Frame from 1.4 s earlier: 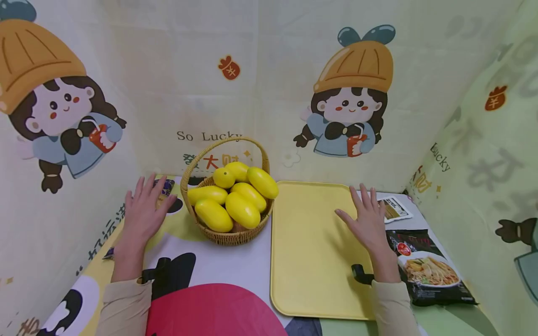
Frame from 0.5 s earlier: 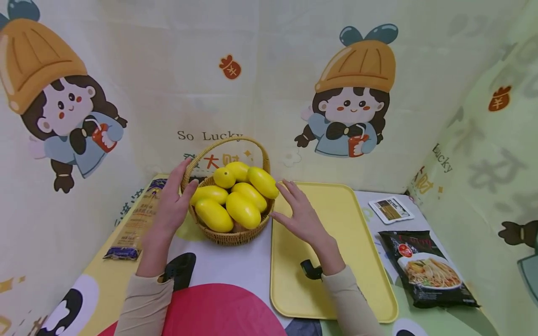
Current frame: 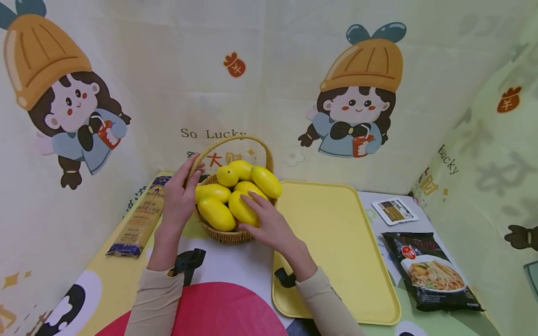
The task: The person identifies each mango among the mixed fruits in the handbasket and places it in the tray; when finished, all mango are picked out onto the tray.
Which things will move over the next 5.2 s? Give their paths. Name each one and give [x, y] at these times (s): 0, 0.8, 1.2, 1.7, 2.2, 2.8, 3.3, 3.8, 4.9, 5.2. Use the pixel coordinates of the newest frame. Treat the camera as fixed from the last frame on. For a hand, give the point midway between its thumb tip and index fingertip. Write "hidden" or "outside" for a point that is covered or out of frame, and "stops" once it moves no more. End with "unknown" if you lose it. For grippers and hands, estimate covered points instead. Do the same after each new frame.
yellow mango: [244, 209] [266, 193] [303, 181] [303, 198] [294, 202] [286, 190] stops
yellow mango: [266, 182] [266, 182] [266, 182] [266, 182] [266, 182] [266, 182] [266, 182] [265, 182] [268, 180] [276, 175]
right hand: [238, 213] [265, 197] [301, 184] [302, 200] [294, 205] [283, 193] [289, 187] [274, 183] [272, 183] [282, 179]

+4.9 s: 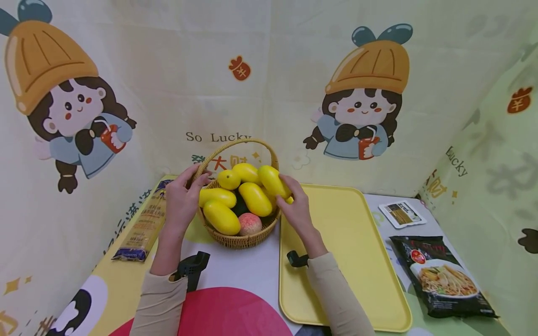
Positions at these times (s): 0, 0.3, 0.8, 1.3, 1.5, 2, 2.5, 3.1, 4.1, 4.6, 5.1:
yellow mango: [274, 183] [282, 178] [306, 176] [312, 193] stops
yellow mango: [256, 199] [256, 199] [256, 199] [256, 199] [256, 199] [256, 199] [256, 199] [256, 199] [255, 199] [265, 190] [293, 180]
right hand: [277, 186] [288, 182] [312, 179] [319, 193] [319, 192] [321, 192] [317, 183] [279, 188] [257, 201] [270, 193] [298, 182]

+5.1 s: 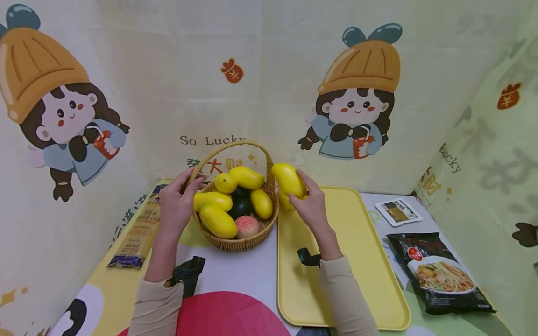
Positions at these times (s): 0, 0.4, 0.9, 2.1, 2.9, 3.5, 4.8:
yellow mango: [288, 181] [308, 180] [329, 185] [332, 197] stops
right hand: [293, 183] [312, 181] [334, 185] [341, 196] [308, 185] [261, 198] [216, 222]

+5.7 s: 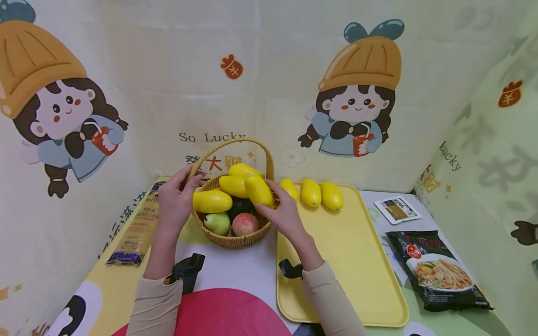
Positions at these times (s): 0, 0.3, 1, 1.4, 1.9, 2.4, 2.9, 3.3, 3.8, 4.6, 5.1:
yellow mango: [259, 192] [280, 186] [324, 185] [347, 184] [353, 195] stops
right hand: [259, 193] [282, 187] [326, 186] [352, 185] [358, 194] [359, 196] [357, 193] [336, 188] [294, 195] [237, 212] [212, 207]

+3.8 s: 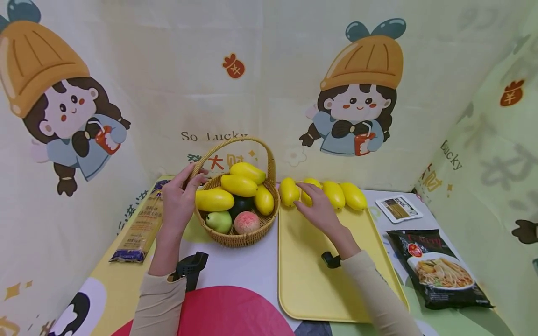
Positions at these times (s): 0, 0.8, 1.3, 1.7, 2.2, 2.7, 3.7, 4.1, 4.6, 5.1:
yellow mango: [214, 200] [214, 200] [213, 199] [212, 199] [213, 200] [224, 199] [267, 206] [291, 211] [297, 219] [294, 223]
right hand: [295, 194] [238, 210] [214, 205] [208, 202] [211, 202] [223, 202] [268, 209] [292, 213] [298, 220] [297, 223]

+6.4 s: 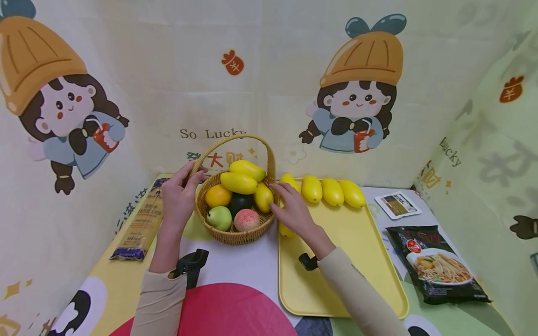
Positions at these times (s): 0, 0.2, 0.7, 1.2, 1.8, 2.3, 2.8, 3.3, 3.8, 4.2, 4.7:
yellow mango: [239, 183] [239, 183] [238, 182] [237, 183] [241, 183] [251, 185] [271, 184] [295, 188] [317, 208] [316, 220] [314, 220]
right hand: [269, 195] [260, 191] [243, 185] [236, 185] [242, 186] [252, 188] [272, 187] [297, 193] [322, 210] [321, 219] [320, 218]

